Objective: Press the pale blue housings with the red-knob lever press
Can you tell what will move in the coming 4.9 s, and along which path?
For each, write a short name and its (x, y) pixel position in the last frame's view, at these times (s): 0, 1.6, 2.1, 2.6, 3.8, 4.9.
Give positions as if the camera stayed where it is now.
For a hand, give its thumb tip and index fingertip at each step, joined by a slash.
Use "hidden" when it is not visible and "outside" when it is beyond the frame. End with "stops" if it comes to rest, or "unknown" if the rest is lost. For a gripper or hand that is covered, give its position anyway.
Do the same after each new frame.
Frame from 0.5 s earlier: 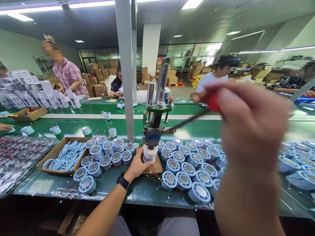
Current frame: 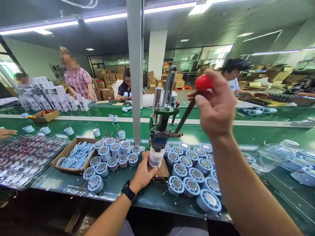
red-knob press lever: (191, 105) (186, 101) (186, 101) (186, 101) (186, 101) (211, 148)
pale blue housing with wires: hidden hidden hidden (151, 190) (146, 190) (157, 159)
pale blue slotted ring cover: hidden hidden (132, 185) (132, 186) (146, 187) hidden
right hand: (199, 104)/(207, 79) (184, 137)/(186, 131) unknown

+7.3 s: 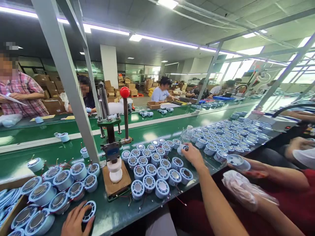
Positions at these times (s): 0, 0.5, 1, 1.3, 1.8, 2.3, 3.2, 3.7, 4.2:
red-knob press lever: (126, 113) (126, 113) (126, 113) (126, 113) (126, 113) (126, 113) (128, 114) (135, 177) (124, 112)
pale blue slotted ring cover: (88, 211) (94, 214) (93, 218) (92, 217) (106, 213) (106, 214) hidden hidden hidden
pale blue housing with wires: hidden hidden (140, 137) (121, 220) (105, 217) (105, 218) (115, 169) (115, 171) (115, 176)
left hand: (90, 215)/(89, 207) (94, 221)/(94, 207) (93, 229)/(96, 203) (93, 226)/(93, 202) (102, 224)/(101, 199) (104, 226)/(102, 201) (120, 174)/(117, 163) (120, 179)/(112, 162) (74, 200)/(71, 182)

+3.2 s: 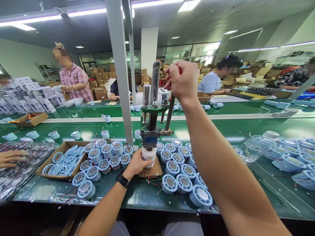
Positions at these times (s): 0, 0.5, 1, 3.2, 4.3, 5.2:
red-knob press lever: (172, 102) (175, 172) (169, 98) stops
pale blue slotted ring cover: hidden hidden hidden (127, 186) (139, 188) (138, 188)
pale blue housing with wires: hidden hidden hidden (178, 128) (140, 192) (138, 191)
left hand: (152, 162)/(150, 151) (152, 167)/(145, 148) (115, 168)/(113, 154) (125, 194)/(127, 171) (137, 198)/(141, 175) (141, 194)/(138, 179)
right hand: (170, 66)/(163, 75) (191, 200)/(187, 193) (163, 118)/(173, 102) (172, 125)/(176, 125) (143, 197)/(143, 180) (151, 196)/(139, 177)

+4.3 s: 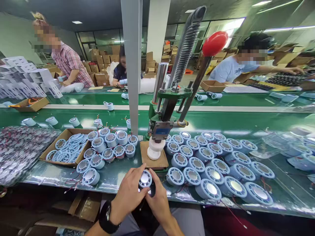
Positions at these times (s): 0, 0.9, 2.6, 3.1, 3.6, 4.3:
red-knob press lever: (199, 77) (199, 77) (197, 80) (194, 82) stops
pale blue slotted ring cover: (145, 178) (144, 178) (137, 173) (114, 165) hidden hidden
pale blue housing with wires: (145, 182) (144, 181) (136, 175) (114, 166) stops
left hand: (143, 187)/(147, 166) (146, 183)/(143, 168) (137, 180)/(137, 163) (112, 174)/(120, 161) (77, 140)/(75, 138) (78, 134)/(73, 139)
right hand: (149, 186)/(149, 170) (158, 187)/(146, 168) (211, 35)/(198, 36) unknown

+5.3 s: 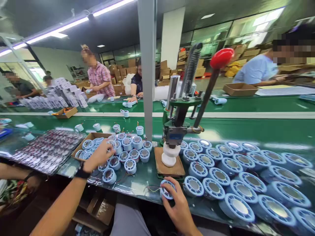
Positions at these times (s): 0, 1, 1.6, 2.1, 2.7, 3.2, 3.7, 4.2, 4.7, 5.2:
pale blue housing with wires: (167, 190) (165, 189) (149, 176) (154, 168) (118, 145) (166, 189) (171, 196) (183, 200) (177, 194) (174, 183)
pale blue slotted ring cover: (111, 140) (141, 176) (131, 190) (144, 184) (144, 184) (144, 184) hidden hidden hidden hidden
left hand: (114, 151)/(111, 152) (149, 180)/(148, 182) (136, 194)/(136, 193) (124, 166)/(124, 158) (116, 140)/(115, 136) (131, 176)/(137, 167) (155, 202)/(156, 205) (145, 231)/(153, 226) (137, 219)/(142, 218) (143, 206)/(144, 204)
right hand: (165, 193)/(161, 187) (160, 191)/(158, 183) (150, 181)/(145, 172) (152, 170)/(149, 159) (117, 152)/(112, 143) (161, 190)/(160, 178) (169, 200)/(167, 189) (181, 208)/(177, 194) (178, 202)/(177, 190) outside/(213, 223)

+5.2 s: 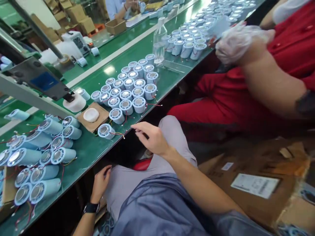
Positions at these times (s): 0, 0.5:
left hand: (110, 170)/(112, 167) (129, 158)/(130, 157)
right hand: (137, 132)/(129, 128) (189, 120)/(185, 118)

